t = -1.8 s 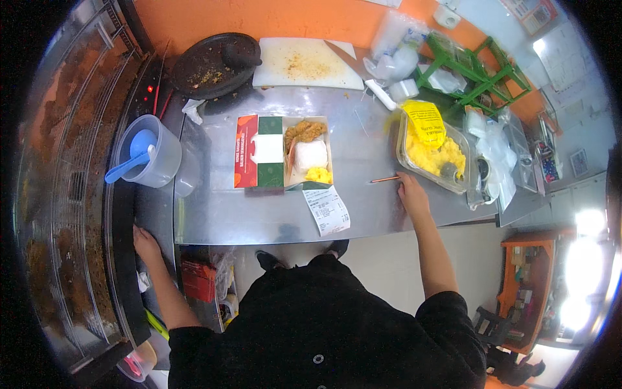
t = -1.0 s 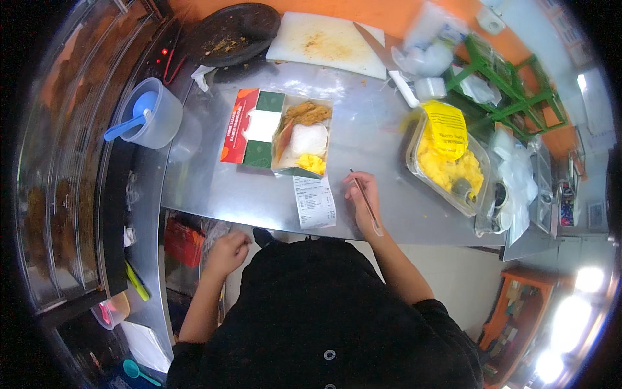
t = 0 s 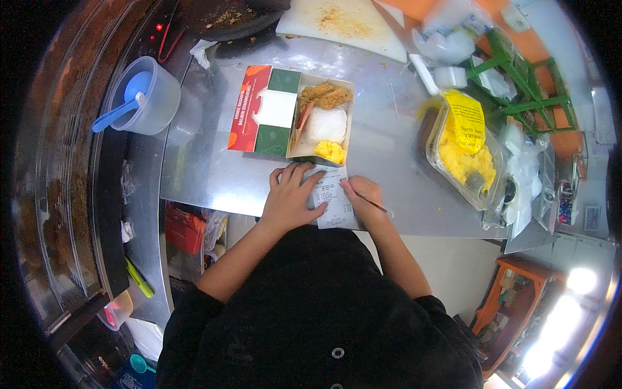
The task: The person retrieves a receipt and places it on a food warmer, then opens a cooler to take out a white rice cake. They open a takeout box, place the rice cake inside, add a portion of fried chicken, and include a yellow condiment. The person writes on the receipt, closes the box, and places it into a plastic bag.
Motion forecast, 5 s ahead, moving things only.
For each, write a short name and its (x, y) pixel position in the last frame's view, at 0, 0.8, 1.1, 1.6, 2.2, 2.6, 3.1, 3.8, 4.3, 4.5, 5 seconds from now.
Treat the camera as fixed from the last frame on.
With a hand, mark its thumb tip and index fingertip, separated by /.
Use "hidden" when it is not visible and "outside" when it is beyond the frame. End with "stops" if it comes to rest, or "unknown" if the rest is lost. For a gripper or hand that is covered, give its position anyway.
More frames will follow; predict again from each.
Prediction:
red and green takeout box: (292, 115) (292, 115) (292, 115) (292, 115) (292, 115) (292, 115) (292, 115) (283, 112) (286, 141) (289, 140) (292, 172)
white paper receipt: (333, 197) (333, 197) (333, 198) (333, 197) (333, 191) (333, 194) (332, 195) (342, 172) (386, 130) stops
thin brown pen: (368, 200) (369, 207) (374, 205) (378, 202) (370, 216) (384, 227) (371, 217) (361, 224) (385, 154) stops
left hand: (323, 204)/(321, 173) (324, 204)/(321, 172) (324, 204)/(321, 172) (324, 207)/(322, 172) (324, 206)/(323, 172) (325, 219)/(339, 194) (327, 219)/(337, 192) (248, 135)/(242, 123) (267, 118)/(245, 100) (252, 129)/(246, 97) (238, 192)/(249, 173)
right hand: (342, 184)/(352, 192) (341, 191)/(350, 197) (341, 191)/(351, 198) (345, 188)/(352, 197) (342, 202)/(353, 208) (351, 210)/(359, 213) (341, 205)/(351, 208) (349, 200)/(349, 191) (322, 131)/(353, 90) (313, 135)/(350, 92) (338, 188)/(325, 166)

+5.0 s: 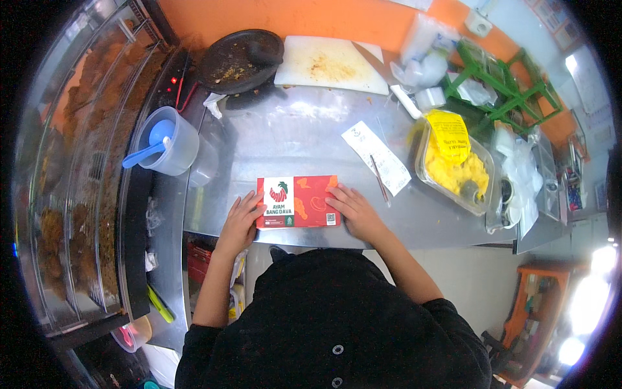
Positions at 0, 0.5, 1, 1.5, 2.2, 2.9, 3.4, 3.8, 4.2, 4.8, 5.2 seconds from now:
red and green takeout box: (298, 201) (293, 199) (312, 222) (318, 223) (344, 185) (363, 163) (358, 191) (323, 154) (316, 158) (322, 176) (322, 176)
white paper receipt: (375, 158) (375, 158) (375, 158) (375, 158) (375, 158) (375, 158) (375, 158) (356, 185) (355, 198) stops
thin brown pen: (379, 179) (379, 179) (379, 179) (379, 179) (379, 179) hidden hidden (355, 189) (405, 153) (427, 134) hidden
left hand: (254, 224)/(262, 205) (262, 210)/(257, 199) (275, 220)/(269, 214) (279, 230)/(280, 230) (306, 198)/(313, 198) (328, 182)/(335, 182) (314, 198)/(333, 207) (308, 173)/(312, 171) (292, 179)/(297, 184) (300, 219)/(291, 234) (417, 250)/(403, 259)
right hand: (341, 215)/(327, 195) (447, 192)/(449, 181) (500, 212)/(492, 216) (495, 235)/(489, 237) (473, 222)/(470, 221) (371, 191)/(368, 203) (360, 197)/(365, 190) (358, 199)/(351, 182) (386, 178)/(388, 169) (412, 226)/(407, 224) (502, 270)/(498, 266)

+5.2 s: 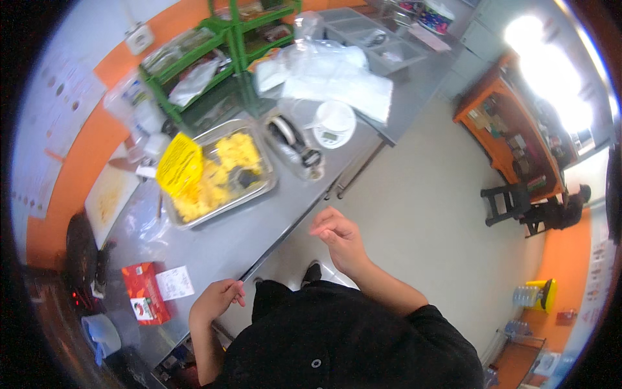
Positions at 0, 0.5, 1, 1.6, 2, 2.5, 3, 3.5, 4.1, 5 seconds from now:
clear plastic bag: hidden hidden (358, 95) (350, 104) (355, 91) (365, 56) (419, 19) (417, 80) (370, 174) (338, 329)
left hand: (239, 283)/(242, 296) (309, 155)/(313, 164) (343, 82)/(349, 81) (334, 96)/(329, 93) (343, 80)/(338, 84) (342, 33)/(340, 34) (401, 3)/(398, 2) (425, 55)/(425, 42) (397, 177)/(370, 172) (374, 374)/(362, 372)
right hand: (318, 236)/(311, 235) (370, 235)/(369, 228) (401, 226)/(395, 227) (431, 183)/(427, 185) (423, 169)/(418, 171) (423, 175)/(418, 178) (430, 103)/(427, 99) (394, 87)/(381, 68) (374, 144)/(340, 144) (324, 272)/(311, 282)

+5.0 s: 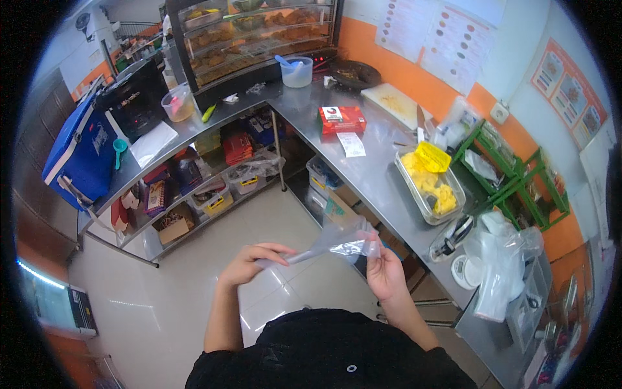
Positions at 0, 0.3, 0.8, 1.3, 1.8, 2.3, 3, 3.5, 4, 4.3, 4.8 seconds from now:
clear plastic bag: (335, 243) (331, 245) (333, 278) (329, 266) (337, 258) (309, 248) (345, 283) (344, 237) (383, 194) (416, 176) (384, 176)
left hand: (275, 262)/(285, 250) (308, 272)/(312, 248) (344, 279)/(350, 282) (291, 255)/(286, 260) (305, 290)/(306, 286) (299, 225)/(294, 214) (326, 281)/(336, 268) (323, 217)/(317, 197) (382, 216)/(391, 215) (400, 185)/(406, 165) (371, 157)/(374, 150)
right hand: (382, 243)/(374, 233) (356, 255)/(350, 241) (338, 287)/(340, 281) (370, 266)/(368, 259) (373, 244)/(357, 253) (334, 290)/(324, 276) (367, 256)/(345, 254) (364, 245)/(376, 230) (410, 194)/(401, 192) (457, 182)/(452, 172) (483, 181)/(484, 180)

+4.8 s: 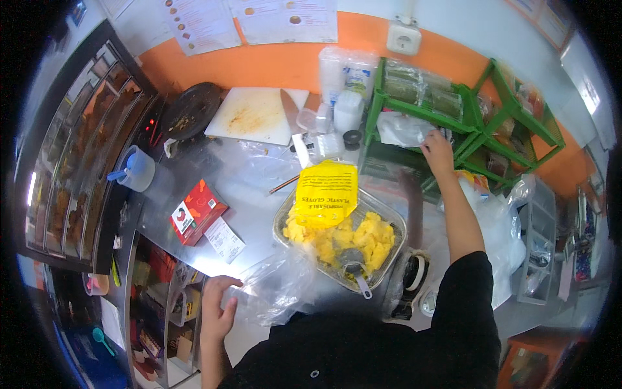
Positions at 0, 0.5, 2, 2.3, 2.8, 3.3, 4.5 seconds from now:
red and green takeout box: (198, 212) (198, 212) (198, 212) (197, 212) (219, 183) (189, 191) (162, 221)
clear plastic bag: (274, 286) (286, 284) (162, 307) (155, 268) (173, 220) (161, 221) (158, 200)
whitish plastic packet: (403, 129) (410, 144) (408, 133) stops
left hand: (238, 299)/(237, 280) (253, 292)/(249, 285) (137, 310)/(134, 299) (136, 272)/(130, 264) (153, 220)/(153, 208) (152, 212)/(158, 199) (151, 204)/(153, 202)
right hand: (422, 146)/(424, 143) (431, 153)/(421, 152) (203, 311)/(182, 301) (205, 237)/(184, 215) (216, 198)/(210, 165) (176, 190)/(195, 183) (171, 241)/(154, 208)

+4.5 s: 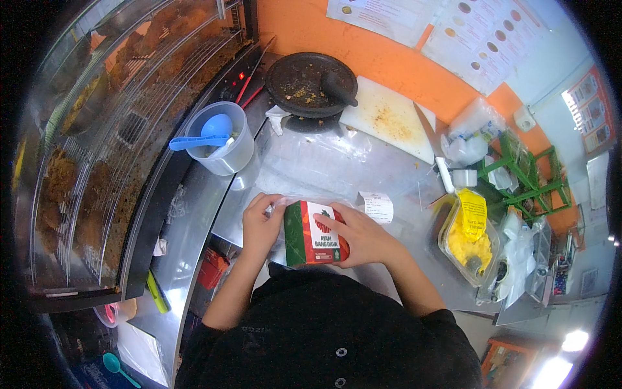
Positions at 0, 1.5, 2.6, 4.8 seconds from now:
red and green takeout box: (317, 233) (317, 216) (316, 211) (335, 226)
clear plastic bag: (296, 199) (306, 231) (320, 230) (331, 232)
left hand: (282, 204)/(279, 201) (276, 217)/(281, 214) (286, 230)/(283, 203) (287, 201)/(293, 183)
right hand: (337, 262)/(317, 216) (330, 246)/(324, 201) (329, 247)/(326, 198) (332, 248)/(347, 191)

